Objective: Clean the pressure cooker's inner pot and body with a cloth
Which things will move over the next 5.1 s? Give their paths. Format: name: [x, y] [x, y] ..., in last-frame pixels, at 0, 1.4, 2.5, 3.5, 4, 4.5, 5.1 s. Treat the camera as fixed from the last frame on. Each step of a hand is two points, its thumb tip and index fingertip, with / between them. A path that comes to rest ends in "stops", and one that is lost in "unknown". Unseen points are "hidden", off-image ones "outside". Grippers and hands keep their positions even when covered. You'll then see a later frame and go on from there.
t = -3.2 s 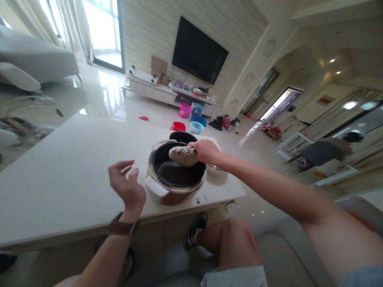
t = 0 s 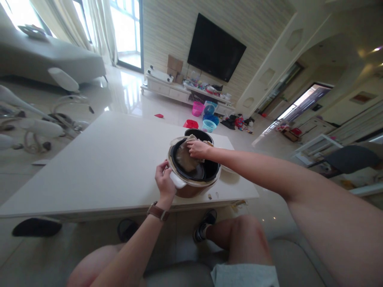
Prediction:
beige patterned cloth: [187, 156] hidden [195, 160] [186, 149] [197, 169] [189, 159] [205, 136]
left hand: [170, 167]/[168, 163] [170, 168]/[168, 164] [170, 168]/[168, 164] [170, 168]/[168, 164] [170, 168]/[168, 164] [170, 168]/[166, 166] [175, 176]/[177, 179]

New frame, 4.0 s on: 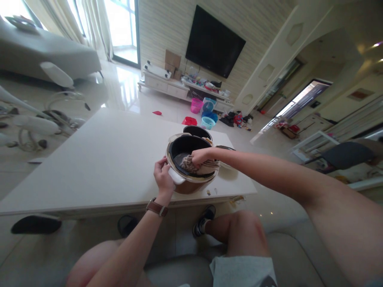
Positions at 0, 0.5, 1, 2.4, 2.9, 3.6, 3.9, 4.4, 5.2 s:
beige patterned cloth: [196, 166] [188, 156] [204, 132] [117, 171] stops
pressure cooker body: [193, 165] [193, 165] [193, 166] [178, 161] [186, 162] stops
black-lined inner pot: [197, 132] [197, 132] [197, 132] [197, 132] [207, 123] [223, 107] [198, 126] [183, 137] [184, 142]
left hand: [169, 164]/[167, 160] [169, 164]/[165, 162] [174, 172]/[177, 176] [142, 155]/[143, 159] [141, 158]/[145, 159] [152, 144]/[151, 146] [155, 146]/[151, 136] [162, 147]/[160, 134] [167, 146]/[164, 135]
right hand: [197, 168]/[193, 165] [185, 150]/[182, 146] [204, 127]/[204, 122] unknown

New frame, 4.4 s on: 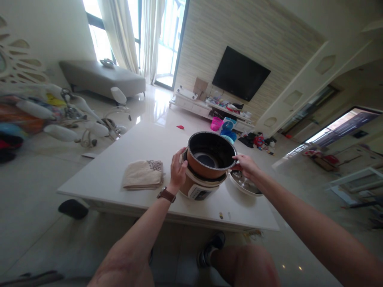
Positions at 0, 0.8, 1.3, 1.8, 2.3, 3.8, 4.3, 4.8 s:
pressure cooker lid: [245, 183] [245, 183] [245, 183] [245, 183] [248, 181] [285, 235] [262, 194] [239, 153]
left hand: [185, 161]/[185, 149] [189, 160]/[188, 150] [188, 162]/[188, 153] [189, 162]/[187, 154] [187, 165]/[186, 155] [232, 218]/[235, 211] unknown
right hand: [232, 158]/[232, 158] [227, 165]/[228, 165] [224, 169]/[227, 173] [247, 173]/[250, 178] [257, 192]/[257, 195] unknown

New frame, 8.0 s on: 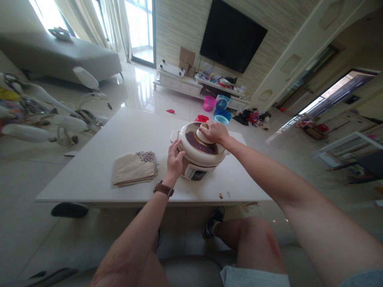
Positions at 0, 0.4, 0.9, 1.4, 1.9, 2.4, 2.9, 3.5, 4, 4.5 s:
pressure cooker body: [199, 165] [199, 165] [199, 165] [199, 165] [199, 165] [201, 168] [201, 157] stops
pressure cooker lid: [202, 143] [202, 143] [202, 142] [201, 142] [200, 141] [205, 132] stops
left hand: [183, 152]/[182, 140] [183, 153]/[182, 140] [186, 155]/[183, 140] [186, 155]/[183, 140] [193, 162]/[178, 141] [194, 168]/[181, 150] [195, 155]/[185, 144] [196, 153]/[192, 152] [201, 156]/[196, 155] [202, 159]/[196, 155]
right hand: [199, 128]/[206, 128] [199, 129]/[205, 127] [199, 131]/[204, 128] [200, 132]/[203, 129] [210, 135]/[210, 128] [210, 169]/[220, 156] [213, 156]/[220, 150] [209, 157]/[219, 151] [211, 158]/[220, 153] [209, 165]/[214, 158]

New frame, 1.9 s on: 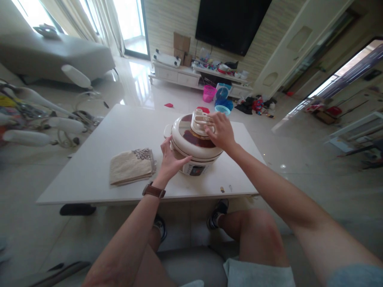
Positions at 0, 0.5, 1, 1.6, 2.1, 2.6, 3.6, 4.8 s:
beige patterned cloth: [132, 167] [132, 167] [132, 167] [132, 167] [132, 167] [132, 167] [146, 162] [198, 126]
pressure cooker body: [197, 162] [197, 163] [199, 152] stops
pressure cooker lid: [198, 134] [204, 124] stops
left hand: [190, 157]/[172, 135] [192, 164]/[178, 145] [193, 150]/[181, 139] [194, 148]/[190, 146] [199, 151]/[194, 149] [201, 153]/[194, 150] [144, 160]/[141, 158] [208, 138]/[207, 123]
right hand: [206, 127]/[206, 119] [209, 163]/[219, 149] [212, 150]/[220, 143] [208, 151]/[219, 143] [210, 152]/[220, 146] [208, 159]/[213, 151] [221, 158]/[223, 156] [228, 157]/[227, 155]

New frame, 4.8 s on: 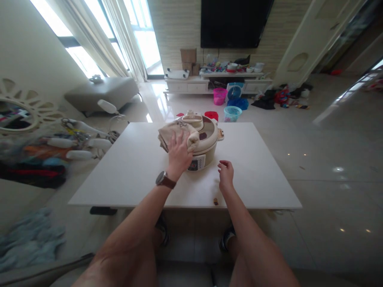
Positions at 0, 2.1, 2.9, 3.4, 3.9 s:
beige patterned cloth: [177, 136] [170, 126] [170, 148] [170, 159] hidden
left hand: [189, 147]/[188, 131] [181, 128]/[181, 123] unknown
right hand: [219, 164]/[220, 162] [212, 162]/[213, 156] [206, 164]/[209, 154] stops

